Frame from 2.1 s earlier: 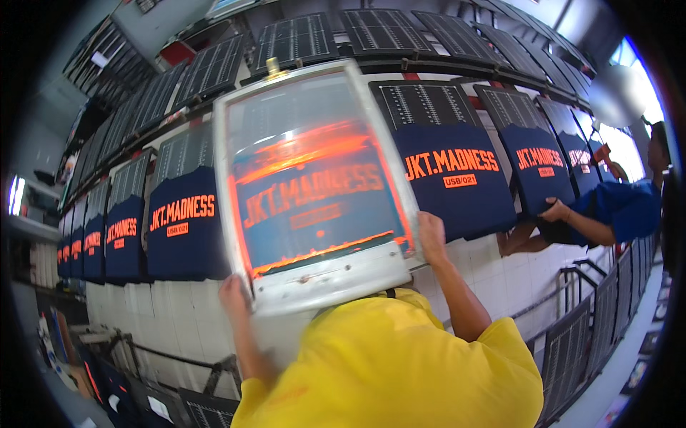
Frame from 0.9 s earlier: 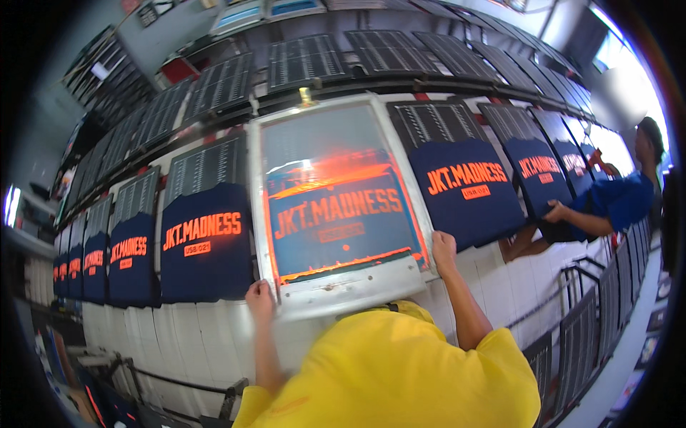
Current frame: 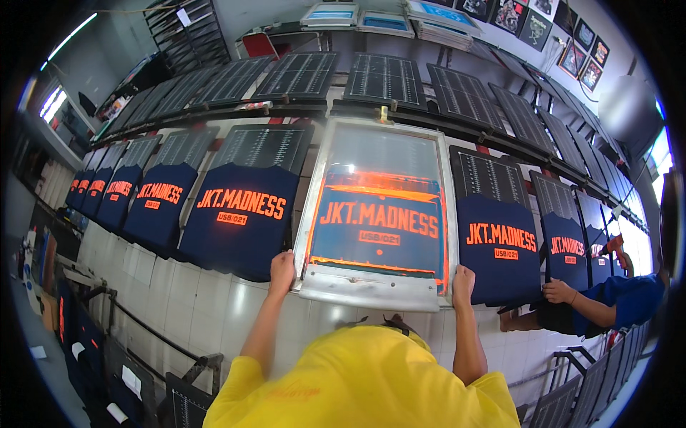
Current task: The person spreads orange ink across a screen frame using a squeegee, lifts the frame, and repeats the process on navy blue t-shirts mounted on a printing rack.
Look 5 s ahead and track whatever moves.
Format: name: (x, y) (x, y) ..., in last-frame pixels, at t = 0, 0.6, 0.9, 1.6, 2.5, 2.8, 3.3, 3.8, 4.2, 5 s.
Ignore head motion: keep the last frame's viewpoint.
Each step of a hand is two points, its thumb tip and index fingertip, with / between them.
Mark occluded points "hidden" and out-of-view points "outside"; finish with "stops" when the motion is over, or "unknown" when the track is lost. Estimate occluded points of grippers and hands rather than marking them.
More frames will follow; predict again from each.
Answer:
metal-handled squeegee: (370, 290) (374, 286) (375, 285) (371, 295) (364, 292) (368, 291) (371, 287) (373, 264) (383, 195) (376, 199)
left hand: (290, 252)/(293, 256) (301, 252)/(302, 257) (304, 252)/(304, 255) (294, 258)/(296, 257) (279, 253)/(282, 258) (275, 254)/(276, 252) (338, 311)/(343, 314) (355, 307)/(359, 321) stops
right hand: (460, 268)/(457, 277) (463, 262)/(456, 269) (462, 261)/(456, 266) (461, 270)/(459, 279) (452, 264)/(447, 265) (440, 261)/(450, 252) (383, 305)/(376, 280) (394, 274)/(392, 264) (400, 203)/(400, 193) (392, 205)/(391, 198)

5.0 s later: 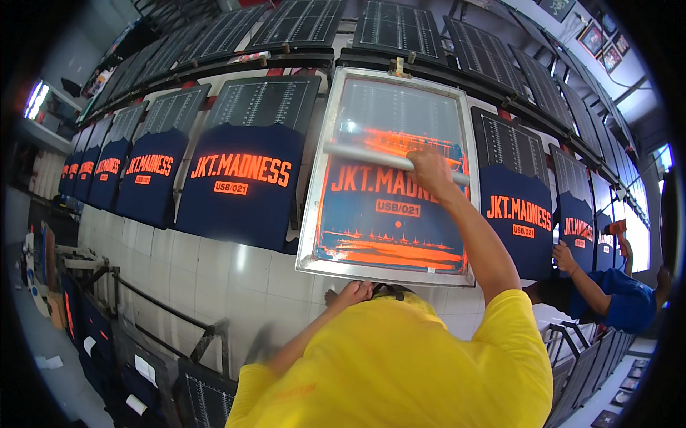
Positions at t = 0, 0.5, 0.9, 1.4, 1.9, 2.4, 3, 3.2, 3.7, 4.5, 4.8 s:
metal-handled squeegee: (394, 163) (404, 231) (415, 150) (405, 217) (391, 265) (387, 264) (387, 265) (388, 268) (388, 265) (403, 238) (396, 264)
left hand: (371, 281)/(369, 295) (371, 280)/(369, 294) (368, 280)/(368, 293) (367, 279)/(366, 294) (369, 281)/(366, 292) (351, 293)/(354, 292) (296, 241)/(296, 237) (297, 239)/(296, 238) (298, 239)/(293, 232) (331, 234)/(337, 226) (330, 259)/(342, 244)
right hand: (412, 171)/(411, 162) (424, 232)/(424, 225) (430, 157)/(430, 150) (421, 226)/(425, 218) (401, 289)/(407, 266) (453, 251)/(462, 240) (471, 244)/(470, 239) (473, 244)/(473, 238) (467, 250)/(473, 241) (459, 257)/(461, 249) (454, 279)/(456, 264)

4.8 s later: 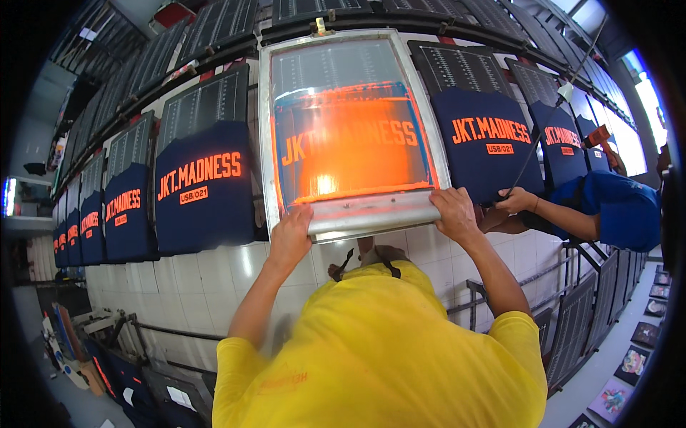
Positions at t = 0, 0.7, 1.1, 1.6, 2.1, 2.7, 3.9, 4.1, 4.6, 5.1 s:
metal-handled squeegee: (372, 215) (371, 206) (359, 137) (348, 158) (355, 196) (340, 118) (345, 127) (343, 116) (349, 125) (367, 214)
left hand: (302, 228)/(309, 210) (300, 219)/(308, 202) (294, 161)/(300, 147) (276, 181)/(283, 168) (284, 207)/(291, 192) (271, 131)/(278, 121) (278, 144)/(286, 132) (275, 131)/(283, 122) (272, 143)/(280, 130) (295, 228)/(304, 212)
right hand: (438, 214)/(433, 197) (439, 200)/(431, 184) (419, 125)/(413, 115) (416, 145)/(409, 135) (425, 195)/(417, 179) (406, 116)/(403, 110) (409, 122)/(405, 114) (406, 110)/(403, 105) (419, 116)/(415, 111) (438, 210)/(431, 194)

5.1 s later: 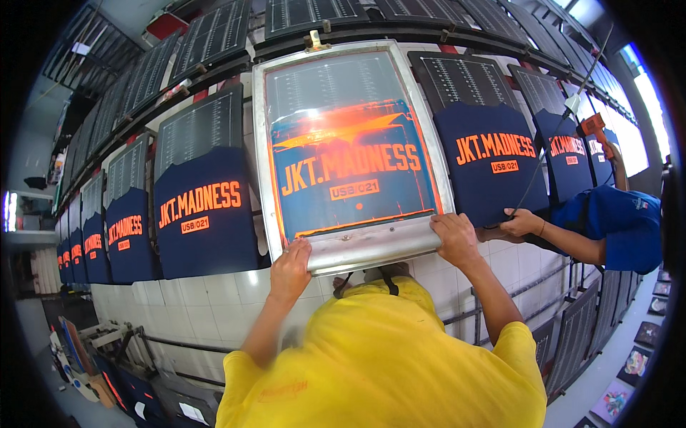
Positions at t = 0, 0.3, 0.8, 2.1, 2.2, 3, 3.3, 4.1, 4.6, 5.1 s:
aluminium screen printing frame: (347, 153) (347, 153) (347, 153) (347, 153) (347, 153) (347, 155) (347, 155) (267, 172) (204, 232) (182, 226)
metal-handled squeegee: (371, 245) (362, 201) (346, 137) (365, 248) (366, 247) (366, 244) (365, 245) (297, 278) (253, 317) (210, 306)
left hand: (299, 262)/(307, 246) (291, 221)/(299, 206) (276, 159)/(284, 148) (303, 273)/(311, 253) (309, 275)/(311, 252) (272, 234)/(276, 237) (270, 234)/(274, 238) (194, 281)/(206, 283) (174, 338)/(183, 334) (152, 305)/(160, 307)
right hand: (441, 239)/(435, 224) (430, 199)/(425, 187) (412, 130)/(410, 125) (419, 261)/(425, 232) (420, 258)/(427, 232) (453, 191)/(452, 188) (453, 191)/(451, 193) (389, 200)/(385, 206) (301, 228)/(302, 231) (262, 243)/(266, 244)

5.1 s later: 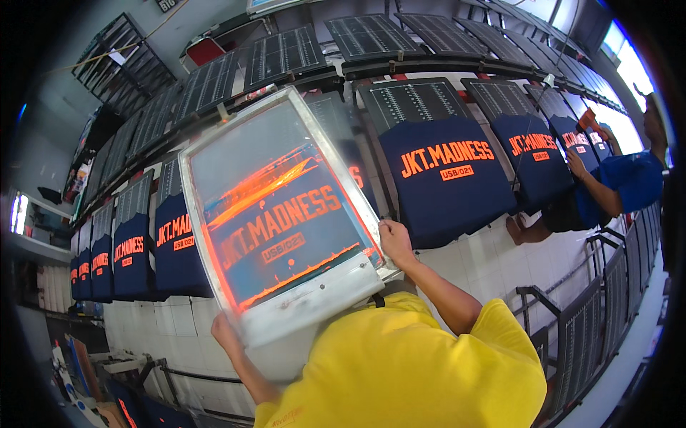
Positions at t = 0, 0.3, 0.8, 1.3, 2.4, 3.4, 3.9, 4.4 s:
aluminium screen printing frame: (279, 214) (270, 208) (229, 228) (302, 188) (300, 181) (300, 180) (302, 180) (307, 181)
metal-handled squeegee: (311, 301) (294, 295) (268, 308) (335, 270) (319, 258) stops
left hand: (219, 311)/(228, 314) (204, 295)/(214, 298) (190, 322)/(198, 321) (249, 265)/(252, 265) (239, 250)/(243, 253) stops
right hand: (382, 222)/(381, 226) (371, 227)/(370, 231) (328, 227)/(327, 229) (421, 206)/(421, 218) (404, 206)/(405, 216) (402, 207)/(402, 213) (401, 207)/(401, 213) (397, 204)/(397, 211)

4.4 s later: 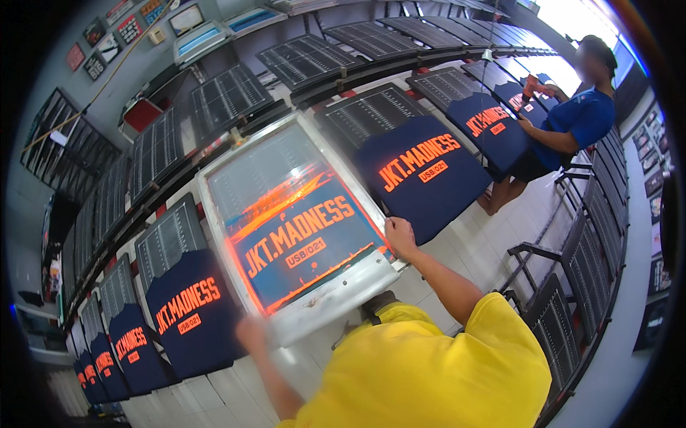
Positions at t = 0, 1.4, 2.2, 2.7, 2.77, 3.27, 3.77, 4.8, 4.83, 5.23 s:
metal-handled squeegee: (332, 299) (333, 299) (311, 260) (277, 203) (279, 204) (307, 260) (299, 210) (333, 288) (333, 289) (337, 293)
left hand: (249, 315)/(252, 319) (254, 329)/(258, 327) (340, 307)/(354, 314) (342, 312)/(351, 323) stops
right hand: (389, 219)/(390, 225) (367, 278)/(357, 264) (336, 255)/(329, 247) (295, 201)/(289, 193) (294, 200)/(288, 193) (325, 252)/(321, 245) (315, 204)/(311, 199) (356, 286)/(348, 276) (357, 289)/(349, 278) (357, 308)/(349, 285)

